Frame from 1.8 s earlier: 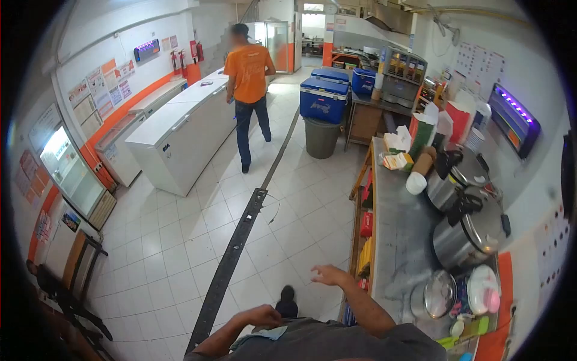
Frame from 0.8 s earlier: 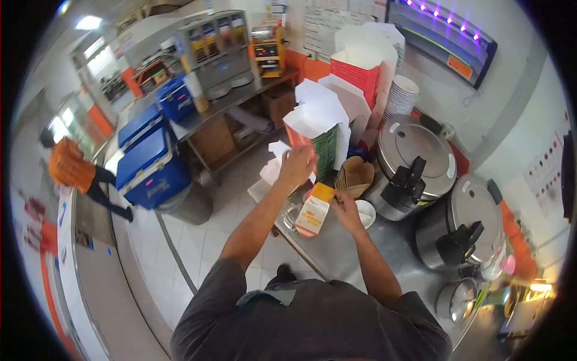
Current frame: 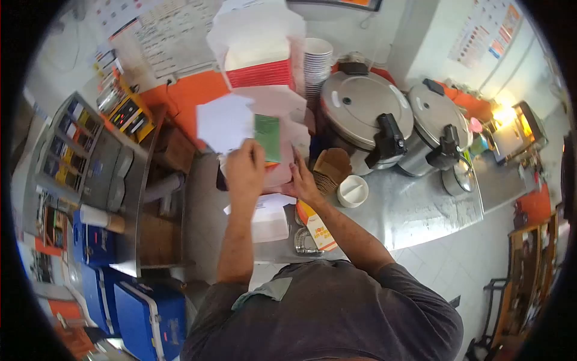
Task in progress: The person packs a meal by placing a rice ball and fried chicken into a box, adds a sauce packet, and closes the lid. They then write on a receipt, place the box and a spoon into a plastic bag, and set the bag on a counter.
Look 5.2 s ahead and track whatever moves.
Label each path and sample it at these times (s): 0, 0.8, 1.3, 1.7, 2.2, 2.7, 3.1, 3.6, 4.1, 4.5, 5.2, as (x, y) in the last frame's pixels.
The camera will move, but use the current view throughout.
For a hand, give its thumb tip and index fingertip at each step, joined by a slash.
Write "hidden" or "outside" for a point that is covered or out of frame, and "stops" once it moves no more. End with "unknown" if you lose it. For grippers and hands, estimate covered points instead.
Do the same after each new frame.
red paper meal box with white inside: (281, 162) (384, 225) (441, 241) (439, 209) (439, 206) (439, 206) (439, 206) (439, 206) (433, 213) (492, 233) (507, 202)
stack of green paper boxes: (241, 130) (276, 164) (276, 164) (276, 164) (276, 164) (276, 164) (276, 164) (276, 164) (276, 164) (276, 164) hidden
large steel rice cooker lid: (438, 116) (438, 116) (438, 116) (438, 116) (442, 119) (452, 78) (452, 81) (441, 119) stops
wrapped white rice ball: hidden hidden hidden hidden hidden (417, 128) (414, 127) (452, 234) (464, 243) (476, 230) hidden
left hand: (260, 147)/(257, 152) (344, 224)/(335, 197) (418, 233)/(413, 227) (441, 165)/(434, 149) (467, 139)/(461, 119) (490, 70)/(474, 49) (490, 75)/(474, 57) (457, 160)/(453, 144) (420, 210)/(412, 210) (487, 224)/(484, 223) (507, 200)/(502, 201)
right hand: (290, 165)/(294, 149) (410, 234)/(413, 209) (451, 240)/(446, 237) (448, 211)/(443, 212) (468, 200)/(465, 200) (443, 129)/(440, 119) (434, 130)/(431, 120) (471, 220)/(465, 220) (491, 234)/(487, 231) (498, 229)/(501, 222) (523, 217)/(525, 215)

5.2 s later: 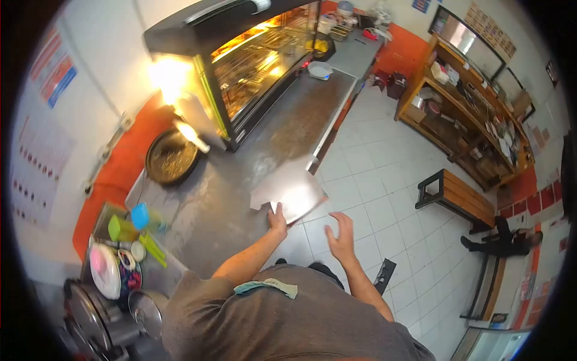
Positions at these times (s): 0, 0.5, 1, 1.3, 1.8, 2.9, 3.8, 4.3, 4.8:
red paper meal box with white inside: (292, 192) (279, 122) (275, 116) (286, 100) stops
left hand: (279, 203)/(277, 206) (276, 130)/(276, 134) (267, 126)/(263, 130) (296, 78)/(287, 79) (332, 66)/(327, 65) (353, 52)/(350, 52) (341, 98)/(341, 100) (308, 106)/(308, 110) (284, 96)/(272, 94)
right hand: (329, 226)/(333, 215) (374, 173)/(373, 168) (362, 103)/(359, 101) (355, 68)/(353, 68) (321, 25)/(321, 25) (348, 52)/(349, 50) (327, 93)/(322, 100) (280, 93)/(275, 116) (274, 102)/(267, 109)

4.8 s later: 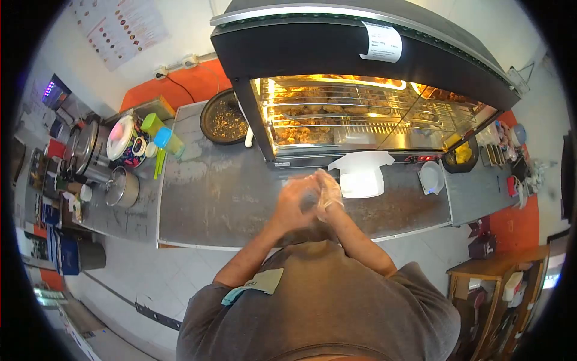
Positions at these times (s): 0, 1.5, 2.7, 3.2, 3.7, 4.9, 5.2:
dark stone pestle: hidden hidden hidden hidden hidden (221, 121) (235, 132)
left hand: (317, 195)/(307, 180) (263, 229)/(259, 221) (271, 233)/(270, 228) (268, 238)/(268, 235) (248, 229)/(248, 225) (170, 193)/(169, 192) (182, 188)/(182, 187)
right hand: (324, 178)/(316, 174) (289, 112)/(304, 93) (303, 109)/(308, 109) (373, 179)/(381, 178) (322, 172)/(321, 172) (222, 125)/(217, 118) (237, 138)/(238, 128)

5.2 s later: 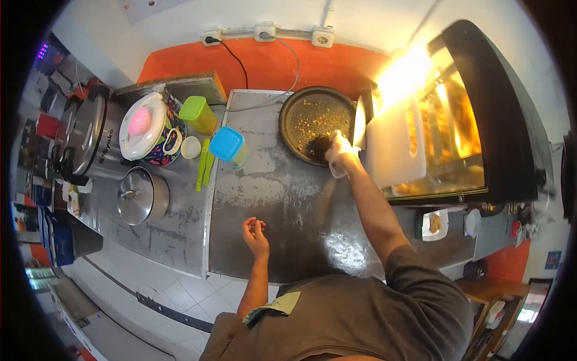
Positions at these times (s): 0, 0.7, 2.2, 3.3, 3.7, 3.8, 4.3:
dark stone pestle: (322, 147) (405, 240) (445, 221) (327, 151) (334, 156) stops
sliding glass door of food warmer: (489, 199) (489, 199) (489, 199) (489, 199) (489, 199) (489, 199) (477, 199)
left hand: (256, 221)/(255, 218) (294, 239)/(292, 233) (370, 263)/(368, 257) (272, 249)/(269, 243) (273, 233)/(271, 227) (281, 230)/(279, 223) (311, 244)/(309, 237)
right hand: (325, 156)/(327, 144) (405, 249)/(404, 232) (437, 226)/(439, 220) (323, 160)/(334, 146) (433, 218)/(431, 215) (457, 217)/(462, 211) (448, 209)/(453, 199)

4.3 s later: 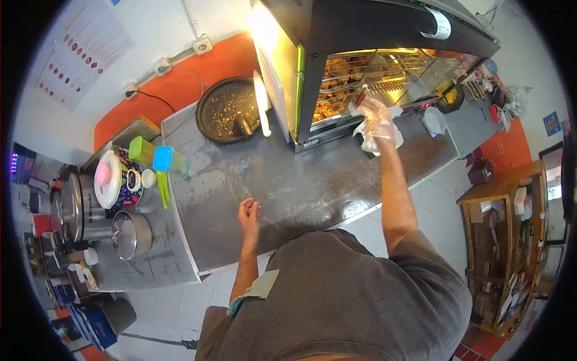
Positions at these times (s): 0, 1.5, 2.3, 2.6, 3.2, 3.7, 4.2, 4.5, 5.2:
red paper meal box with white inside: (379, 134) (379, 134) (373, 136) (373, 137) (430, 188) (474, 209) (482, 149) (475, 128) (474, 123)
sliding glass door of food warmer: (389, 83) (355, 81) (355, 81) (355, 81) (355, 81) (355, 81) (355, 81) hidden hidden
white paper receipt: (439, 24) (439, 24) (439, 24) (438, 24) (481, 98) (512, 141) (505, 120) (499, 95) (493, 83)
left hand: (254, 204)/(251, 199) (215, 142)/(221, 132) (350, 91)/(337, 67) (450, 56)/(444, 38) (485, 116)/(486, 95) (511, 153)/(515, 139) (505, 130)/(507, 119) (501, 105)/(500, 94) (493, 90)/(490, 81)
right hand: (360, 108)/(362, 98) (272, 206)/(265, 189) (395, 129)/(399, 127) (393, 130)/(392, 134) (448, 198)/(443, 200) (481, 223)/(477, 223) (490, 157)/(486, 160) (482, 129)/(480, 132) (467, 69)/(466, 68)

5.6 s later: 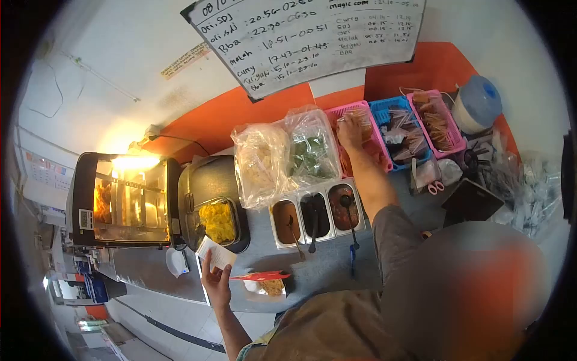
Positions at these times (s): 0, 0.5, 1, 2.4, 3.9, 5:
white paper receipt: (216, 254) (208, 263) (189, 296) (321, 280) (318, 283) (313, 281)
orange sauce packet: (353, 125) (340, 173) (271, 285) (271, 285) (271, 285) hidden
blue pen: (352, 259) (352, 259) (352, 259) (334, 298) (327, 298) (314, 287)
left hand: (229, 267)/(208, 249) (220, 276)/(202, 259) (202, 307)/(184, 292) (323, 295)/(319, 283) (319, 298)/(316, 284) (252, 288)/(239, 280)
right hand: (339, 127)/(340, 120) (354, 181)/(351, 178) (287, 280)/(294, 277) (327, 296)/(326, 293) (320, 294)/(321, 291) (280, 286)/(285, 276)

